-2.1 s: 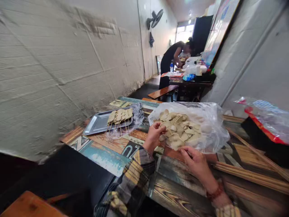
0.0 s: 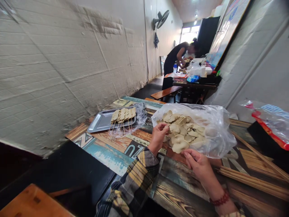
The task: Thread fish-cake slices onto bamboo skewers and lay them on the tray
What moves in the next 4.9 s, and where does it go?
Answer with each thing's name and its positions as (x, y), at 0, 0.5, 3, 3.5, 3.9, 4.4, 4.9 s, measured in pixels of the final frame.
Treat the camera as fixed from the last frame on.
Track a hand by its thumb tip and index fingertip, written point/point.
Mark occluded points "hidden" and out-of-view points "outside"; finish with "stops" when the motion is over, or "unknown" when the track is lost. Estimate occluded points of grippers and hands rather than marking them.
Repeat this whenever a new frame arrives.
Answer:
fish-cake slice: (170, 128) (171, 128) (174, 130) stops
left hand: (171, 127)/(168, 127) (171, 127)/(168, 128) (175, 129)/(173, 132) (175, 129)/(174, 130) (169, 124)/(172, 126) (174, 128)/(174, 131) (175, 129)/(175, 131)

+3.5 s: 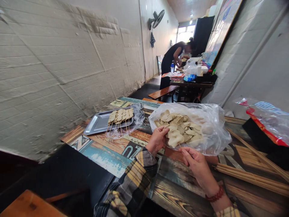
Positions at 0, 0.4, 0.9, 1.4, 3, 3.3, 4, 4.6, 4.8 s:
fish-cake slice: (171, 130) (170, 131) (171, 131) (172, 132) (178, 135) (177, 134) (172, 131) (172, 132) (175, 134)
left hand: (171, 129)/(171, 130) (166, 124)/(169, 126) (170, 127)/(171, 130) (172, 129)/(172, 131) (180, 136)/(181, 135) (179, 134)/(180, 134) (170, 126)/(169, 124) (172, 129)/(171, 127) (175, 131)/(174, 130)
right hand: (182, 149)/(178, 151) (181, 150)/(177, 152) (180, 151)/(177, 154) (180, 152)/(177, 156) (182, 146)/(179, 152) (182, 146)/(179, 152) (177, 146)/(174, 151) stops

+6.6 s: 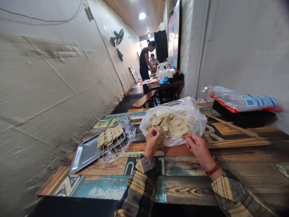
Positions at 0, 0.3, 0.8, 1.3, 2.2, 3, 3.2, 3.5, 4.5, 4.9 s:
bamboo skewer with fish-cake slices: (182, 133) (176, 139) (173, 146) (172, 147) (173, 145) stops
fish-cake slice: (178, 123) (171, 129) (166, 136) stops
fish-cake slice: (160, 130) (158, 130) (155, 128) (153, 129) (156, 129) stops
left hand: (162, 131)/(158, 133) (160, 130)/(159, 128) (155, 130)/(154, 129) (154, 129)/(153, 128) (156, 131)/(156, 127) (159, 131)/(156, 125) (159, 132)/(157, 125) (160, 132)/(158, 125) (156, 130)/(157, 132) (155, 130)/(154, 133)
right hand: (185, 136)/(183, 138) (180, 141)/(179, 145) (176, 148)/(177, 152) (175, 149)/(176, 153) (176, 149)/(176, 152) stops

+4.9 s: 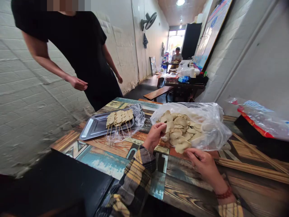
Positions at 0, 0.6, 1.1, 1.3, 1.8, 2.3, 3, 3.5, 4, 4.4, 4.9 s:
fish-cake slice: (169, 126) (169, 127) (169, 127) (171, 127) (171, 126) (172, 126) (172, 127) (174, 127) (173, 128) (173, 132) (174, 132)
left hand: (168, 125)/(166, 128) (167, 126)/(165, 126) (169, 127)/(167, 129) (170, 126)/(168, 131) (170, 126)/(170, 128) (170, 127)/(170, 127) (171, 127)/(170, 132) (174, 129)/(173, 128) (174, 130)/(171, 128) (174, 130)/(171, 127) (173, 128)/(171, 130)
right hand: (188, 153)/(184, 153) (187, 153)/(183, 153) (187, 152)/(184, 154) (187, 152)/(183, 154) (186, 152)/(183, 153) (186, 152)/(183, 154) (186, 151)/(183, 155) (188, 150)/(185, 154) (187, 149)/(186, 155) (186, 150)/(184, 155) (182, 151)/(180, 155)

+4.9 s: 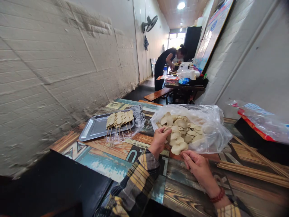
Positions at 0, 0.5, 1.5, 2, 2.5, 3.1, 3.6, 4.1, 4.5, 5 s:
bamboo skewer with fish-cake slices: (179, 148) (180, 148) (180, 146) (176, 139) (141, 134) (106, 130) (105, 125) stops
fish-cake slice: (177, 141) (178, 140) (178, 138) (172, 131) hidden hidden hidden hidden hidden hidden
fish-cake slice: (174, 134) (175, 134) (175, 130) (168, 125) hidden hidden hidden hidden hidden hidden
left hand: (174, 130)/(172, 132) (174, 129)/(174, 129) (167, 127)/(171, 128) (160, 125)/(166, 127) (165, 129)/(171, 131) (164, 129)/(171, 132) (165, 130)/(171, 132) (166, 125)/(174, 130) (173, 126)/(177, 129) (213, 162)/(214, 161)
right hand: (182, 153)/(181, 158) (182, 153)/(180, 156) (185, 153)/(182, 154) (186, 160)/(184, 158) unknown

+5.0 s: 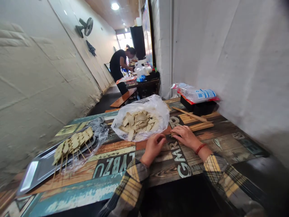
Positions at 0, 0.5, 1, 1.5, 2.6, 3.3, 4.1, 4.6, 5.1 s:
bamboo skewer: (180, 130) (175, 135) (157, 139) (145, 130) (150, 142) (147, 138) (142, 139) stops
fish-cake slice: hidden hidden hidden hidden (130, 138) (132, 136) (128, 133) stops
left hand: (164, 139)/(166, 139) (168, 139)/(169, 142) (113, 156)/(114, 162) (137, 157)/(139, 165) (128, 144)/(128, 145) (133, 137)/(130, 138) (130, 133)/(131, 131) (132, 134)/(130, 129) (130, 134)/(129, 129)
right hand: (173, 136)/(171, 133) (174, 137)/(171, 136) (174, 138)/(172, 135) (146, 128)/(142, 129) (146, 139)/(142, 137) (143, 137)/(141, 136) (142, 140)/(140, 139) (143, 142)/(140, 139) (142, 142)/(139, 139)

